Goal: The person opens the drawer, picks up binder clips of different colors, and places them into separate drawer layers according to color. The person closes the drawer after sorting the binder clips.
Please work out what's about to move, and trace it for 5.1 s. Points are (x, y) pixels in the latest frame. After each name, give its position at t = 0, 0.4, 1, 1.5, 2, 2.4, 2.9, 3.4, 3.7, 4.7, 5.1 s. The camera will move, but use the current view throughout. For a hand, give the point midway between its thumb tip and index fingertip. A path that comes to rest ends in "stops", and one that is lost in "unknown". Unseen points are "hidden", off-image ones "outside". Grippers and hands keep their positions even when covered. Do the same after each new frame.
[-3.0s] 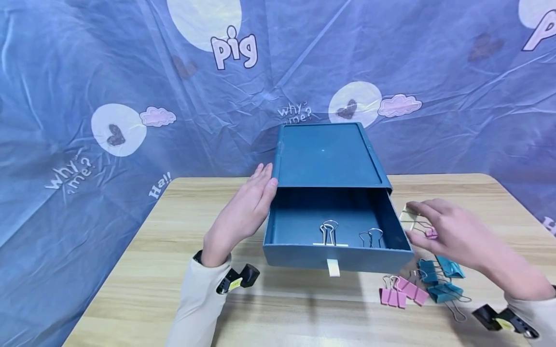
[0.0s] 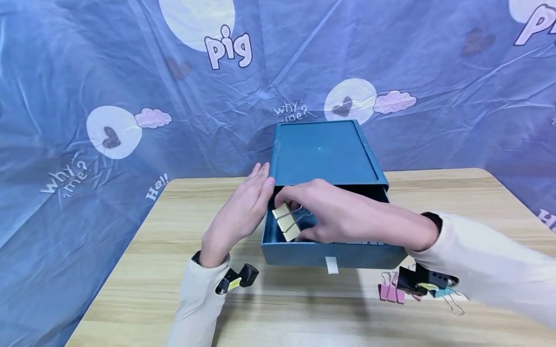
upper teal drawer: (332, 236) (332, 236) (332, 236) (332, 236) (332, 236) (332, 236) (332, 236) (331, 232) (331, 229) (329, 215) (328, 212)
right hand: (290, 224) (292, 229) (289, 227) (322, 232) (369, 281) (347, 307) (328, 291) (325, 280) (324, 276) (321, 240) (319, 232)

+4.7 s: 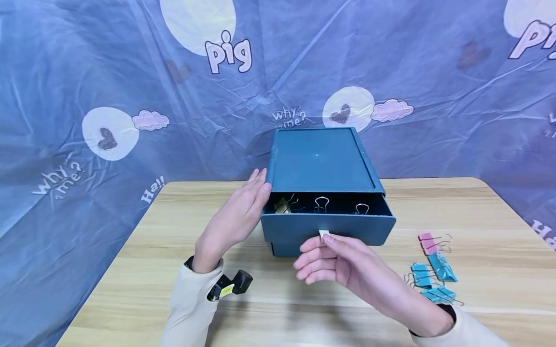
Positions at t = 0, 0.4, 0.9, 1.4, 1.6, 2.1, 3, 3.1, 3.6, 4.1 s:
upper teal drawer: (327, 222) (325, 218) (324, 213) (323, 209) stops
lower teal drawer: (320, 250) (320, 250) (320, 250) (320, 250) (320, 250) (320, 250) (320, 250) (320, 250) (317, 238) (318, 238)
right hand: (318, 247) (316, 239) (315, 231) (313, 223) (313, 219) (314, 217) (315, 245) (317, 240) (314, 235) (311, 235)

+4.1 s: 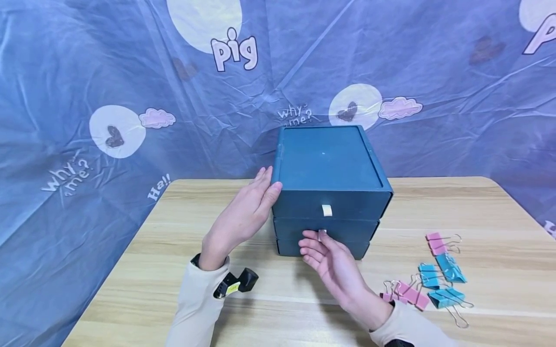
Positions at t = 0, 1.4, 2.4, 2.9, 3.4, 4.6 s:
lower teal drawer: (326, 237) (326, 238) (328, 247) (330, 257) (331, 261) (330, 262)
right hand: (317, 234) (317, 244) (317, 273) (320, 298) (321, 307) (324, 318)

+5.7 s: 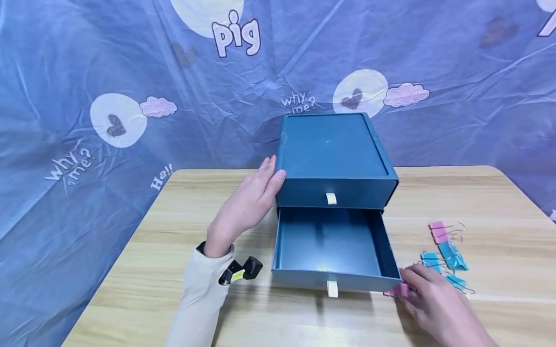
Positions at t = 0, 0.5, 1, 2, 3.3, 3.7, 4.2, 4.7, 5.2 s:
pink binder clip: (398, 290) (402, 288) (402, 288) (411, 272) (372, 238) (348, 244) (350, 243) (356, 243) (356, 243)
right hand: (404, 295) (403, 290) (404, 288) (410, 271) (375, 242) (348, 249) (354, 251) (367, 241) (421, 235)

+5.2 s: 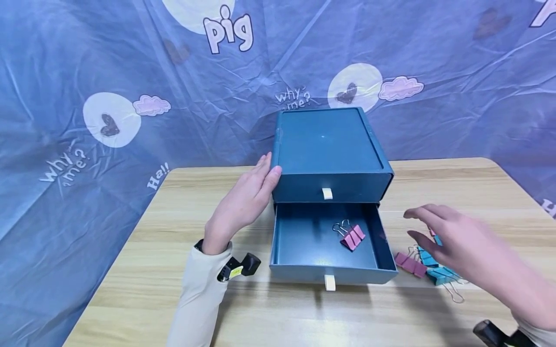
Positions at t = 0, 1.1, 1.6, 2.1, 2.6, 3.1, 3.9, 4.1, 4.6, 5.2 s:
pink binder clip: (411, 265) (399, 259) (407, 247) (406, 214) (347, 228) (319, 239) (315, 254) stops
right hand: (414, 228) (407, 269) (417, 255) (414, 217) (348, 226) (320, 242) (324, 233) (361, 218) (447, 207) (456, 220)

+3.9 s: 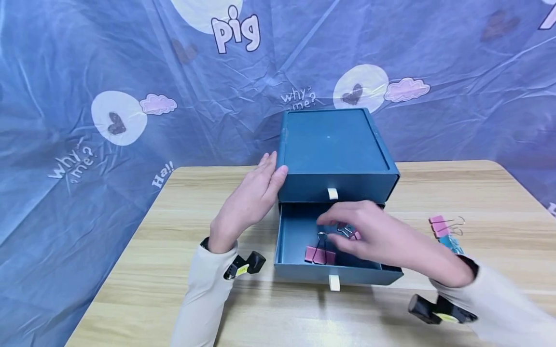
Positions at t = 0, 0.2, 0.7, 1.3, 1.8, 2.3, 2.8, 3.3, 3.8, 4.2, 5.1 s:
pink binder clip: (440, 227) (440, 227) (440, 227) (440, 227) (439, 225) (443, 223) (443, 215) (439, 215) (429, 213) (422, 214) (398, 221)
right hand: (330, 233) (367, 219) (453, 209) (461, 222) (448, 226) (452, 225) (451, 219) (446, 221) (438, 217) (431, 217) (401, 226)

